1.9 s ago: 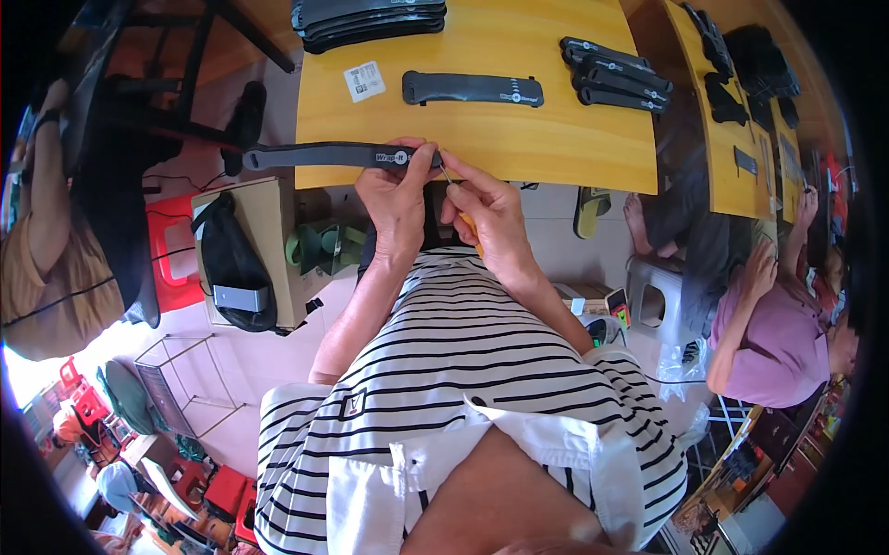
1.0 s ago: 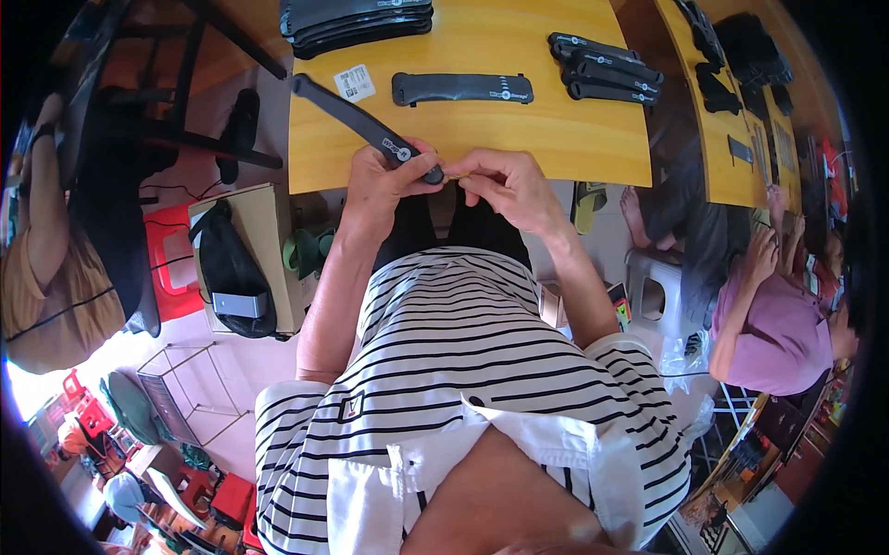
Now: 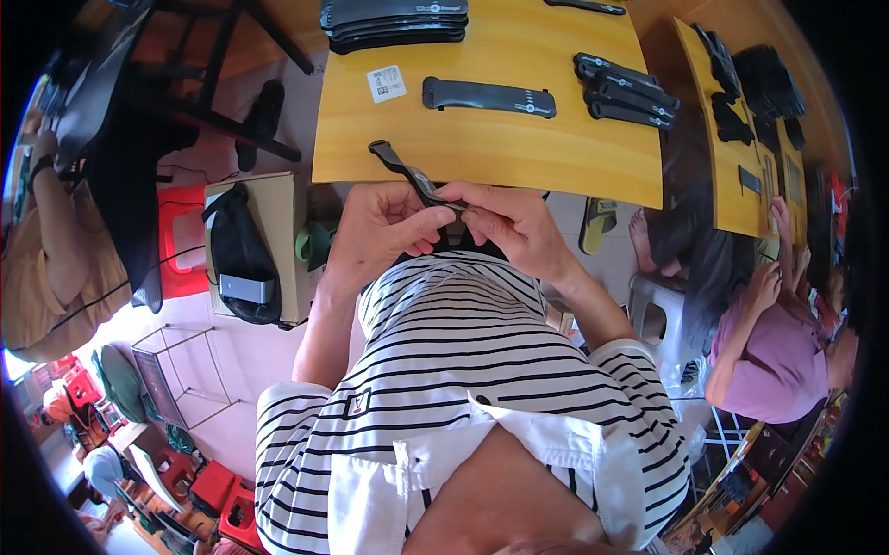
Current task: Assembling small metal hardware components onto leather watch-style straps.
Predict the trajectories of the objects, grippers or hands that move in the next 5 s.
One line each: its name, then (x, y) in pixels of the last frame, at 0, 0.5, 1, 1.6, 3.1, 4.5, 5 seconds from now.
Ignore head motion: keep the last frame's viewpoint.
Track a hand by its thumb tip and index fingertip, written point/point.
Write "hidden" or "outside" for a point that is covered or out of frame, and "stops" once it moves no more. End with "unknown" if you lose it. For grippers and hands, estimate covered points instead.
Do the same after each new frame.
black strap stack with white logo: (418, 179) (430, 155) (439, 187) (492, 168) (538, 113) (367, 109) (367, 109)
single black strap with white logo: hidden hidden hidden hidden (614, 36) (443, 162) (468, 159)
orange-handled metal pick tool: (486, 219) (463, 214) (478, 231) (503, 215) (639, 32) (543, 204) (565, 204)
left hand: (440, 209)/(433, 220) (413, 205)/(423, 223) (437, 247)/(429, 251) (477, 202)/(464, 227) (473, 162)/(473, 198) (456, 151)/(477, 162) (414, 139)/(426, 137)
right hand: (469, 215)/(444, 192) (451, 208)/(421, 196) (447, 234)/(458, 232) (479, 203)/(477, 212) (658, 13)/(665, 22) (515, 192)/(513, 179) (541, 172)/(537, 175)

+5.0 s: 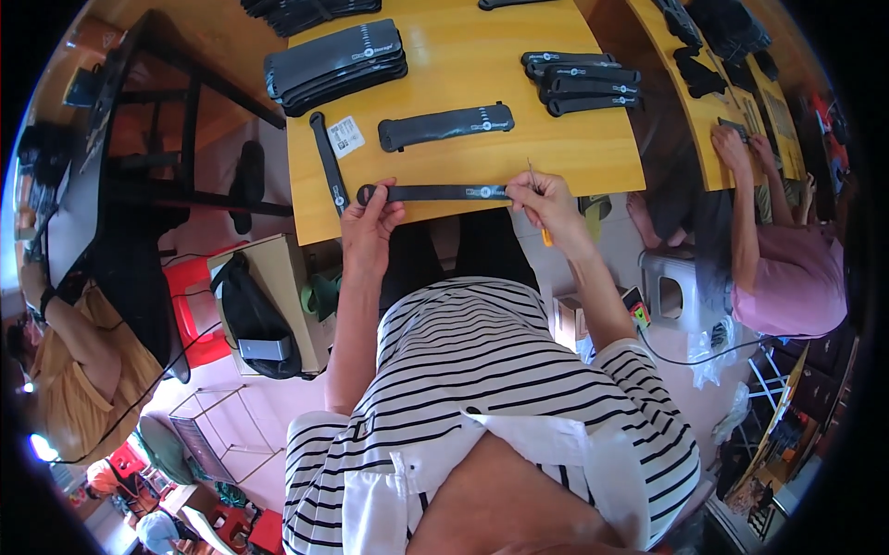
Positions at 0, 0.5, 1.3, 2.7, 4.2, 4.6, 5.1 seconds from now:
single black strap with white logo: (435, 193) (445, 138) stops
orange-handled metal pick tool: (540, 212) (533, 136) (534, 131) (533, 131) (516, 139) (510, 140) hidden
left hand: (379, 187)/(391, 181) (382, 146)/(383, 145) (384, 146)/(382, 146) (383, 145)/(379, 148) (470, 166)/(447, 121) (472, 173)/(446, 125) (342, 199)/(315, 190)
right hand: (509, 187)/(507, 190) (505, 125)/(509, 130) (510, 126)/(514, 132) (510, 125)/(515, 130) (492, 146)/(492, 119) (484, 152)/(487, 122) (492, 186)/(489, 170)

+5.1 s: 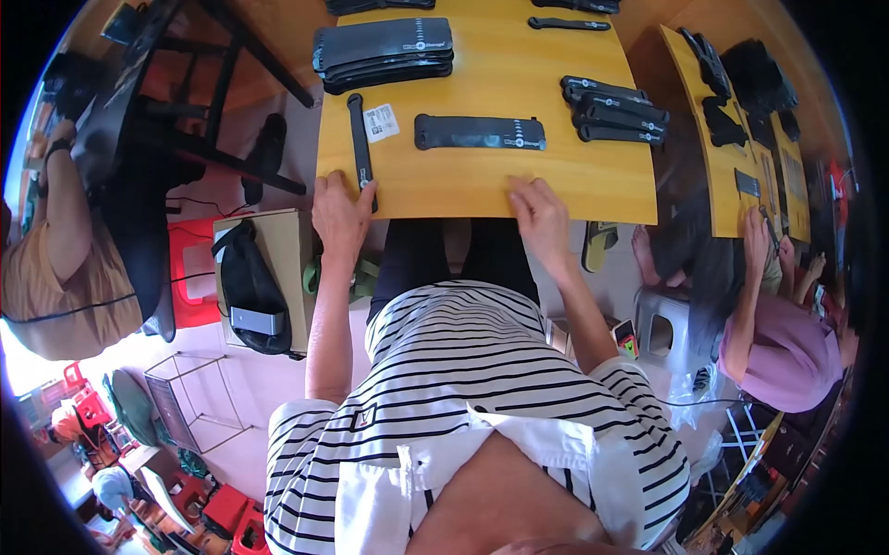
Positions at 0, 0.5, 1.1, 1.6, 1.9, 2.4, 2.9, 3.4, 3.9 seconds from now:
black strap stack with white logo: (363, 151) (363, 184) (375, 180) (375, 177) (371, 177) (363, 182) (368, 201) (370, 208) (367, 208)
orange-handled metal pick tool: hidden hidden (496, 256) (484, 241) (474, 237) (472, 239) (473, 232) (468, 230) (470, 223)
left hand: (367, 183)/(341, 168) (393, 205)/(387, 198) (403, 186)/(424, 185) (413, 186)/(429, 186) (419, 187)/(428, 184) (422, 190)/(425, 182) (428, 192)/(427, 186) (435, 190)/(428, 180) (437, 186)/(427, 176)
right hand: (515, 196)/(515, 180) (425, 234)/(428, 217) (484, 209)/(455, 212) (475, 226)/(458, 202) (469, 231)/(448, 195) (463, 233)/(443, 199) (466, 229)/(447, 194) (461, 221)/(451, 186) (466, 209)/(460, 177)

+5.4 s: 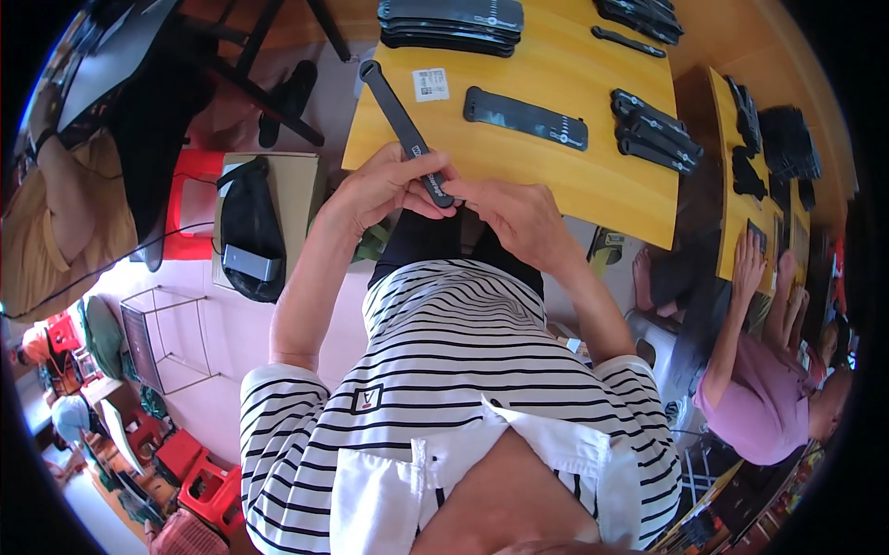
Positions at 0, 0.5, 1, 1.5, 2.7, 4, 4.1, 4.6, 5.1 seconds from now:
black strap stack with white logo: (404, 130) (398, 167) (423, 153) (421, 155) (508, 148) (390, 117) stops
single black strap with white logo: hidden hidden hidden hidden (533, 132) (603, 186) (499, 167) (444, 174) (503, 170)
orange-handled metal pick tool: (486, 208) (474, 208) (466, 207) (452, 212) (542, 190) (640, 224) (618, 227) (526, 237) (588, 223)
left hand: (445, 159)/(450, 175) (435, 195)/(423, 202) (425, 197)/(422, 208) (419, 215)/(416, 226) (464, 156)/(471, 186) (406, 194)/(435, 225) (436, 197)/(468, 232) (474, 174)/(488, 187) (449, 147)/(454, 143)
right hand: (477, 203)/(457, 187) (457, 198)/(438, 183) (459, 202)/(437, 189) (438, 210)/(443, 204) (562, 126)/(568, 145) (623, 212)/(622, 214) (531, 252)/(534, 247) (508, 220)/(504, 224) (571, 190)/(568, 195)

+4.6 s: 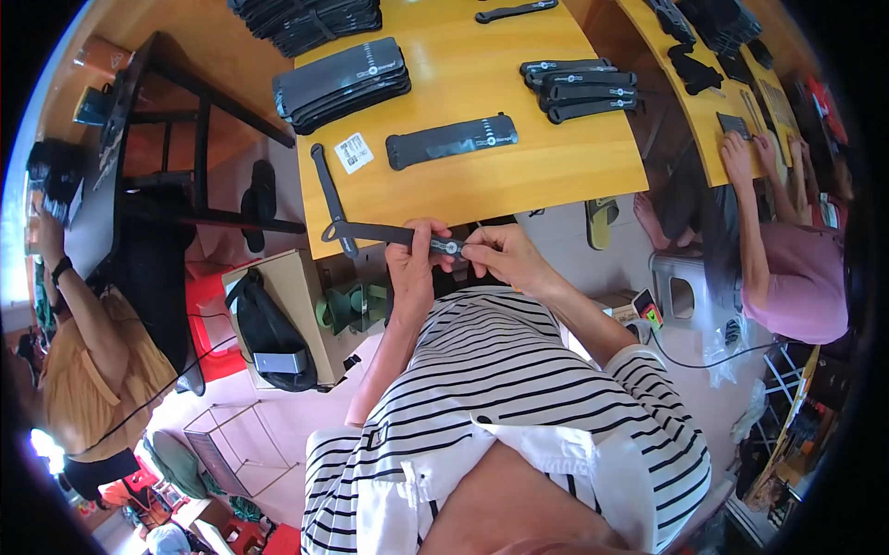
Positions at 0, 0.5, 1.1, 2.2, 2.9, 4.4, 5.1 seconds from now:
single black strap with white logo: (393, 234) (448, 202) (458, 153) stops
orange-handled metal pick tool: (492, 255) (549, 212) (546, 151) (542, 150) (538, 148) (534, 144) (539, 129)
left hand: (418, 223)/(437, 226) (392, 205)/(395, 198) (398, 164)/(398, 165) (397, 164)/(393, 166) (394, 164)/(390, 166) (392, 160)/(388, 165) (370, 152)/(369, 155)
right hand: (467, 249)/(467, 252) (519, 189)/(518, 194) (518, 143)/(521, 148) (517, 142)/(522, 146) (514, 144)/(520, 147) (512, 140)/(520, 144) (526, 125)/(530, 128)

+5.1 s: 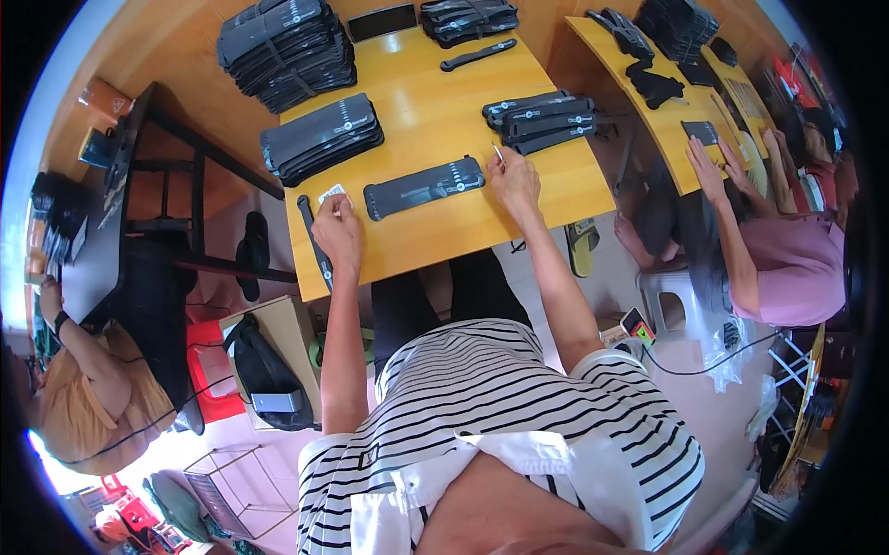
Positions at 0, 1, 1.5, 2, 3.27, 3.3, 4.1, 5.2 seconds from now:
black strap stack with white logo: (317, 244) (317, 244) (315, 231) (326, 260) (347, 255) stops
orange-handled metal pick tool: (504, 165) (475, 148) (471, 138) hidden (438, 286) (438, 287) (442, 286) (447, 275)
left hand: (350, 200)/(350, 203) (431, 193)/(391, 163) (334, 221)/(305, 216) (348, 265)/(345, 269) (362, 256)/(377, 252) (363, 256)/(377, 253) (367, 254)/(378, 252) (375, 261)/(380, 250)
right hand: (492, 162)/(496, 166) (451, 139)/(455, 137) (459, 132)/(461, 126) (390, 284)/(395, 277) (431, 291)/(404, 261) (432, 291)/(405, 261) (434, 289)/(408, 263) (439, 282)/(433, 274)

